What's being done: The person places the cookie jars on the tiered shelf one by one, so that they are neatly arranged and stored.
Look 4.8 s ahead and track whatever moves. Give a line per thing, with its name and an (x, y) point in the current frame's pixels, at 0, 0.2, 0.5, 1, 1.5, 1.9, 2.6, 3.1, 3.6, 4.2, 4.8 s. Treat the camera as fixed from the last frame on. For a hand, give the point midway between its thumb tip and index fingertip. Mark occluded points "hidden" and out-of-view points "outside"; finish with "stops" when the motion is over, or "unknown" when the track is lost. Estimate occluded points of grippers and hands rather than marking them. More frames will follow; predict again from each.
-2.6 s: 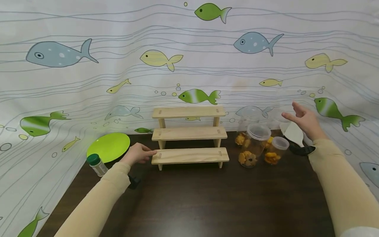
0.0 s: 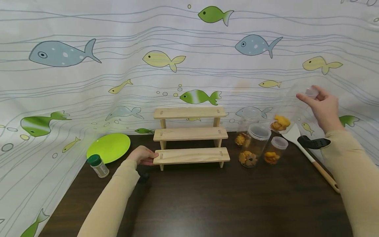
tall clear jar with yellow cookies: (293, 107) (294, 104) (287, 98) (268, 89) (239, 89) (219, 89) (189, 90) (177, 92) stops
right hand: (306, 90) (308, 85) (301, 75) (278, 66) (247, 67) (224, 67) (190, 68) (175, 69) (174, 68) (184, 69) (212, 73)

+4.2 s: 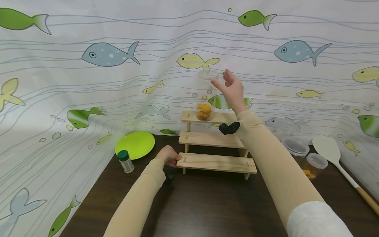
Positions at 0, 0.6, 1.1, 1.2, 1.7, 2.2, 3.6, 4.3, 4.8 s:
tall clear jar with mixed brown cookies: (279, 134) (279, 134) (279, 134) (279, 134) (279, 134) (279, 134) (285, 138) (294, 133) (301, 122)
right hand: (217, 73) (247, 79) (278, 82) (284, 84) (306, 101) (305, 117) (292, 126) (306, 119) (310, 106)

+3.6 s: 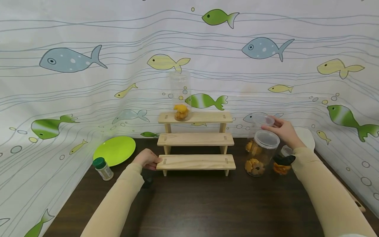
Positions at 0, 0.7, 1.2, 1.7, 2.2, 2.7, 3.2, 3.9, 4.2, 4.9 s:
tall clear jar with mixed brown cookies: (257, 133) (264, 128) (269, 117) (264, 106) (249, 97) (226, 95) (213, 95) stops
right hand: (266, 121) (278, 113) (280, 101) (273, 89) (257, 77) (232, 73) (216, 75) (216, 74) (215, 74) (238, 81)

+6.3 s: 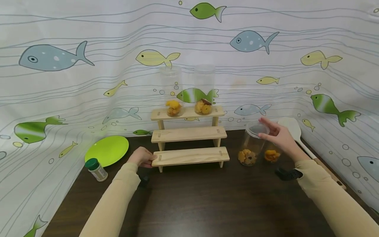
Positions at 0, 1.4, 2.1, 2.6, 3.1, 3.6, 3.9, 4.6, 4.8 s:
medium wide clear cookie jar: (253, 145) (251, 138) (246, 125) (228, 119) (202, 115) (183, 115) (178, 115) stops
right hand: (259, 126) (258, 120) (254, 104) (233, 96) (205, 94) (182, 93) (174, 94) (174, 93) (180, 93)

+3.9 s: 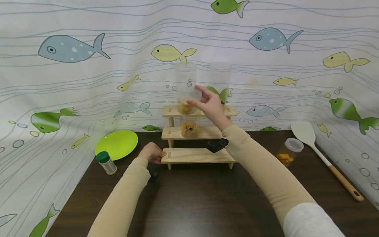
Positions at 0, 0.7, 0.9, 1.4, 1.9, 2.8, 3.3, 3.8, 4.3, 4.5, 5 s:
small clear jar with orange cookies: (289, 153) (289, 153) (289, 153) (289, 153) (289, 153) (289, 153) (294, 152) (293, 152) (277, 137) (265, 131) (240, 122)
right hand: (188, 92) (189, 90) (195, 90) (221, 106) (265, 122) (301, 145) (296, 145) (294, 144) (278, 127) (267, 120) (239, 112)

